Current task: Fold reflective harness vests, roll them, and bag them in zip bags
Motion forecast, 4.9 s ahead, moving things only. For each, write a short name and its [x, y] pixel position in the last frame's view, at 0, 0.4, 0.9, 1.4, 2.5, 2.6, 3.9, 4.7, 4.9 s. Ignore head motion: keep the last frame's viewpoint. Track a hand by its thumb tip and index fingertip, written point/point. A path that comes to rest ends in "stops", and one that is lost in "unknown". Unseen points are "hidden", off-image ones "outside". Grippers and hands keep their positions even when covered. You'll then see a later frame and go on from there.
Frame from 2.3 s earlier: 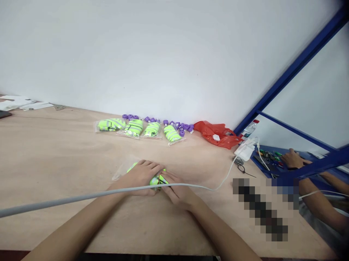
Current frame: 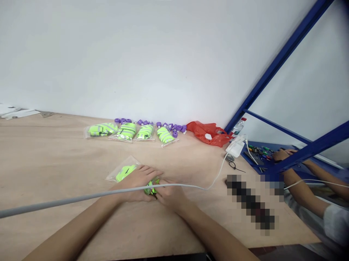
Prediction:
neon reflective vest in clear zip bag: [134, 177] [132, 177] [136, 173] [138, 174] [140, 170] [141, 169] [142, 175] [153, 172] [152, 172]
left hand: [153, 198]/[163, 175] [152, 198]/[165, 174] [154, 180]/[158, 180] [152, 178]/[156, 168] [153, 173]/[155, 174] [151, 172]/[155, 172] [158, 175]/[155, 171] [155, 180]/[157, 162] [157, 182]/[157, 161]
right hand: [155, 188]/[152, 188] [155, 188]/[152, 185] [160, 179]/[155, 173] [161, 179]/[156, 178] [160, 179]/[156, 169] [162, 176]/[157, 167] [162, 179]/[162, 178] [170, 174]/[169, 166] [168, 176]/[163, 170]

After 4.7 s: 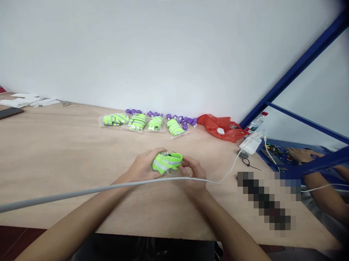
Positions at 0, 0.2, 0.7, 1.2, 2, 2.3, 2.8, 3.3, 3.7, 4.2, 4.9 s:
neon reflective vest in clear zip bag: [164, 162] [163, 162] [158, 172] [157, 171] [161, 165] [161, 170] [157, 191] [161, 192] [157, 191] [157, 191] [154, 197]
left hand: [165, 170]/[168, 153] [167, 172]/[167, 152] [173, 184]/[178, 161] [172, 181]/[179, 165] [168, 168]/[171, 160] [172, 175]/[174, 159] [174, 166]/[171, 171] [173, 165]/[174, 171] [173, 162]/[172, 171] [168, 156]/[170, 166] [169, 157]/[170, 169]
right hand: [180, 165]/[180, 158] [178, 167]/[173, 161] [172, 170]/[172, 173] [173, 172]/[174, 176] [174, 169]/[173, 170] [182, 168]/[179, 169] [176, 168]/[176, 170] [177, 165]/[179, 166] [174, 169]/[178, 170] [173, 170]/[171, 170] [170, 177]/[166, 182]

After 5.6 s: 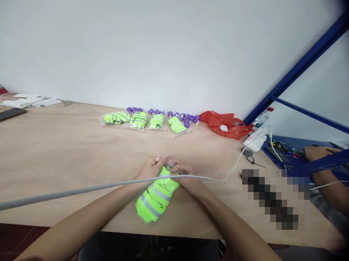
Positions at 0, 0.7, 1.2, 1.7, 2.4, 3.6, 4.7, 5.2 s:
neon reflective vest in clear zip bag: [157, 196] [156, 192] [156, 190] [155, 192] [158, 190] [163, 189] stops
left hand: [170, 155]/[172, 167] [169, 154]/[167, 168] [166, 151]/[165, 166] [168, 153]/[167, 168] [173, 157]/[173, 163] [173, 163]/[176, 165] [172, 161]/[172, 161] [171, 157]/[169, 159]
right hand: [169, 176]/[169, 175] [169, 179]/[166, 170] [170, 175]/[171, 176] [168, 177]/[160, 177] [170, 174]/[162, 170] [179, 163]/[182, 160] [179, 162]/[179, 166] [180, 162]/[180, 165]

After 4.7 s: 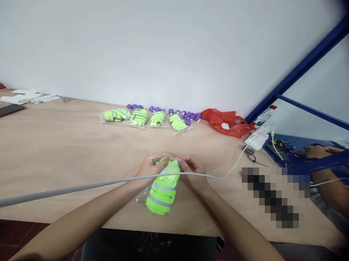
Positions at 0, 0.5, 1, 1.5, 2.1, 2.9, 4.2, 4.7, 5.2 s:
neon reflective vest in clear zip bag: [163, 186] [165, 186] [166, 191] [166, 193] [166, 193] [184, 152] [200, 147] [204, 138] [206, 132]
left hand: [173, 159]/[173, 159] [173, 156]/[170, 158] [176, 162]/[174, 162] [176, 163]/[174, 164] [177, 163]/[172, 164] [169, 153]/[166, 141] [168, 163]/[169, 154] stops
right hand: [180, 160]/[180, 164] [181, 160]/[181, 163] [177, 162]/[177, 166] [174, 164]/[175, 166] [174, 164]/[177, 166] [194, 153]/[191, 148] [199, 167]/[200, 151] [191, 150]/[190, 144] [194, 141]/[193, 136]

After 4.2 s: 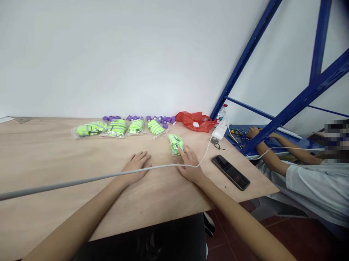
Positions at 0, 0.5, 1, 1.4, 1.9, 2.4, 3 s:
neon reflective vest in clear zip bag: [176, 144] [179, 137] [181, 131] stops
right hand: [178, 162]/[177, 148] [170, 149]/[169, 144] [172, 141]/[171, 137] [166, 139]/[165, 129] [157, 142]/[153, 136] [156, 156]/[153, 149] [183, 142]/[183, 138]

